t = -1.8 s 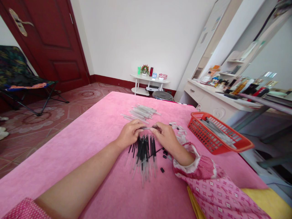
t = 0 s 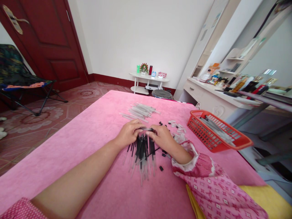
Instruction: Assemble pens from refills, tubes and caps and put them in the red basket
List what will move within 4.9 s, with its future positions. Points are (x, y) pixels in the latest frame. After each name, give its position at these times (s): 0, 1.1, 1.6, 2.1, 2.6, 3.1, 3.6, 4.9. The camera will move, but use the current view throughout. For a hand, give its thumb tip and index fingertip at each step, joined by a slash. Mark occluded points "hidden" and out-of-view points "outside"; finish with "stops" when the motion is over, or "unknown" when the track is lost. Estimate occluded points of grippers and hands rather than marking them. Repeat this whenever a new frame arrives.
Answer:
clear pen with black refill: (141, 128) (141, 128) (141, 128) (141, 128) (141, 128) (138, 122) (123, 115) (133, 118)
left hand: (142, 130)/(147, 129) (141, 130)/(147, 129) (141, 130)/(147, 129) (141, 130)/(147, 129) (141, 130)/(147, 129) (137, 123)/(142, 121) (125, 111)/(122, 113) (135, 116)/(134, 116)
right hand: (147, 132)/(150, 135) (147, 133)/(150, 135) (148, 133)/(152, 136) (148, 133)/(151, 136) (148, 133)/(151, 136) (151, 131)/(150, 131) (163, 126)/(161, 126) (154, 126)/(153, 121)

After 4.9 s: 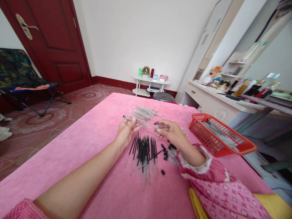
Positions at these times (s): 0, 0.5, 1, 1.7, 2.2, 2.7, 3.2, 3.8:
clear pen with black refill: (136, 121) (136, 122) (139, 122) (140, 124) (142, 125) (141, 126) (142, 123) (203, 110)
clear pen cap: (157, 127) (156, 123) (154, 127) (154, 129) (155, 133) hidden hidden hidden
left hand: (137, 118)/(136, 119) (137, 119)/(136, 119) (138, 120)/(138, 120) (141, 122)/(138, 122) (144, 123)/(140, 122) (140, 123)/(138, 123) (144, 123)/(142, 121) (135, 118)/(138, 119)
right hand: (156, 130)/(155, 124) (159, 124)/(160, 123) (154, 128)/(156, 127) (154, 131)/(154, 131) (155, 132)/(158, 136) (157, 131)/(153, 132) (151, 133)/(152, 135) (206, 117)/(205, 121)

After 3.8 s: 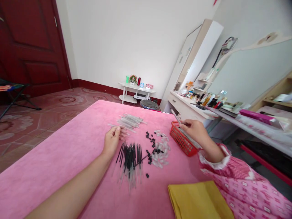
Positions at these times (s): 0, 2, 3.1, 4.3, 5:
clear pen tube: (119, 127) (112, 128) (111, 131) (118, 132) (120, 133)
black pen refill: (142, 159) (142, 159) (141, 179) (132, 130) hidden
left hand: (122, 127)/(125, 128) (107, 128)/(111, 129) (117, 129)/(116, 131) (117, 133)/(117, 131) (122, 132)/(121, 133)
right hand: (179, 125)/(179, 127) (126, 135)/(123, 135) (143, 171)/(145, 178) (139, 135)/(138, 132) (139, 136)/(137, 135)

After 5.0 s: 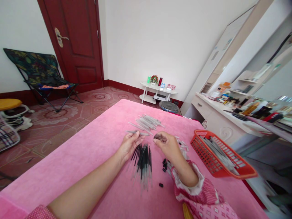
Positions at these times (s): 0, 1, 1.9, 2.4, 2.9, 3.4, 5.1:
clear pen tube: (138, 133) (139, 135) (140, 136) (141, 136) (138, 135) (143, 135) (148, 137)
clear pen cap: hidden hidden hidden (175, 138) (175, 138) (175, 139) (162, 133)
left hand: (140, 133)/(139, 134) (142, 135)/(141, 134) (144, 137)/(143, 135) (144, 137)/(143, 135) (140, 133)/(143, 131) (144, 134)/(146, 138) (145, 136)/(144, 143)
right hand: (156, 140)/(154, 139) (154, 140)/(152, 137) (153, 140)/(153, 143) (153, 140)/(153, 144) (171, 136)/(170, 138) (178, 141)/(176, 141) (165, 133)/(165, 131)

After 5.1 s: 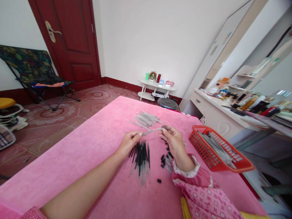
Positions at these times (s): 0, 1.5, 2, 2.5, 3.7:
clear pen tube: (146, 133) (147, 139) (227, 139) hidden hidden
clear pen cap: (160, 129) (159, 137) hidden hidden hidden
left hand: (143, 133)/(142, 139) (146, 141)/(149, 140) (138, 129)/(142, 131) (127, 123)/(133, 126) (130, 124)/(133, 127)
right hand: (163, 129)/(163, 127) (157, 135)/(159, 135) (232, 140)/(234, 141) (157, 135)/(153, 131) (127, 161)/(127, 163)

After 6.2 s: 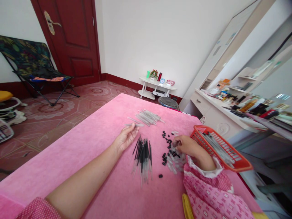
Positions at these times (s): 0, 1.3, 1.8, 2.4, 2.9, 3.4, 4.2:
clear pen tube: (134, 125) (139, 129) (140, 130) stops
left hand: (134, 126)/(134, 125) (140, 128)/(139, 129) (142, 130)/(141, 130) (145, 133)/(143, 131) stops
right hand: (178, 147)/(174, 146) (153, 139)/(149, 136) (154, 137)/(153, 136) (155, 135)/(155, 138) (155, 134)/(154, 143) (153, 136)/(154, 142) (155, 134)/(154, 142)

